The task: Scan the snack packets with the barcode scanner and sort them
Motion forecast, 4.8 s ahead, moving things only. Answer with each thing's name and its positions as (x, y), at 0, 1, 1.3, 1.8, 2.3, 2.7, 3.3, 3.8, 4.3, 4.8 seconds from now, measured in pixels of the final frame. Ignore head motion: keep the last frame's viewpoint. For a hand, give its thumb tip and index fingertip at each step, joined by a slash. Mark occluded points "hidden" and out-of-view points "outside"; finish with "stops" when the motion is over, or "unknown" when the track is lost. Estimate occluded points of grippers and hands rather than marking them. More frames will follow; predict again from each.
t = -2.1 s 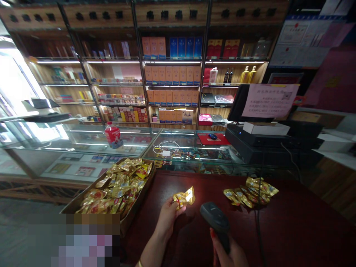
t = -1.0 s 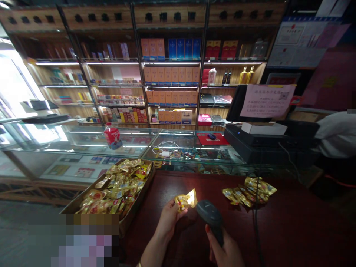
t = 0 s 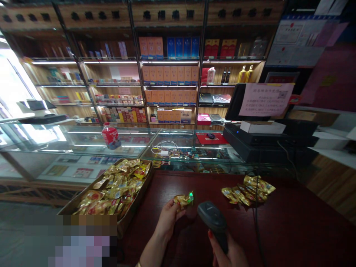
black handheld barcode scanner: (214, 220) (215, 217) (213, 216) (215, 218) (216, 221) (212, 216) (216, 222) (210, 226) (205, 225) (203, 225)
gold foil snack packet: (184, 200) (189, 202) (191, 202) (190, 199) (192, 201) (195, 201) (196, 204) (189, 213) (183, 205) (180, 207)
left hand: (183, 204)/(183, 199) (186, 206)/(187, 201) (187, 205)/(186, 203) (189, 207)/(186, 205) (192, 211)/(191, 205) (195, 213)/(194, 208) (195, 211)/(195, 209) (189, 210)/(188, 209) (185, 206)/(183, 201) (182, 204)/(181, 201)

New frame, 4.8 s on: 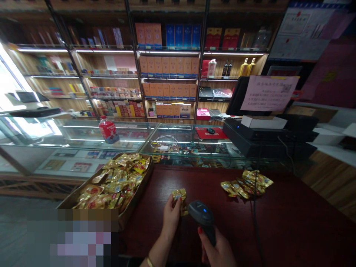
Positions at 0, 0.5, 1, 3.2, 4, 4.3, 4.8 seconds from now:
black handheld barcode scanner: (202, 217) (200, 218) (199, 219) hidden (203, 214) (212, 210) (219, 212)
gold foil snack packet: (180, 201) (180, 203) (179, 203) (182, 205) (184, 211) (197, 227) (193, 198)
left hand: (182, 198)/(181, 195) (177, 196)/(180, 196) (178, 197)/(180, 197) (179, 197)/(183, 199) (186, 203)/(186, 196) (200, 222)/(198, 193) (192, 198)/(185, 189)

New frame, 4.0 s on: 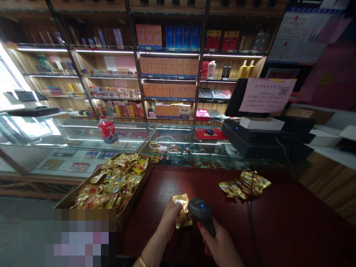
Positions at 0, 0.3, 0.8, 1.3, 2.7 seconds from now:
black handheld barcode scanner: (201, 213) (210, 209) (217, 212) (206, 221) (202, 217)
gold foil snack packet: (182, 210) (195, 226) (191, 198) hidden (181, 192)
left hand: (185, 203)/(185, 196) (197, 221)/(197, 192) (191, 198)/(183, 188) unknown
right hand: (200, 220)/(199, 225) (211, 214)/(205, 219) (214, 212)/(208, 208) (205, 232)/(203, 229) (200, 227)/(198, 227)

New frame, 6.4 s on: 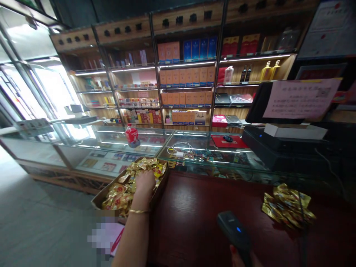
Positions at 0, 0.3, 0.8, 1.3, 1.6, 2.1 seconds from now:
black handheld barcode scanner: hidden hidden hidden (224, 237) (232, 215) (232, 215)
gold foil snack packet: hidden hidden (193, 197) (194, 204) (212, 220) (212, 225)
left hand: (154, 180)/(157, 177) (144, 189)/(147, 182) (197, 192)/(194, 189) (199, 197)/(197, 201) (212, 208)/(215, 212) (206, 210)/(214, 214)

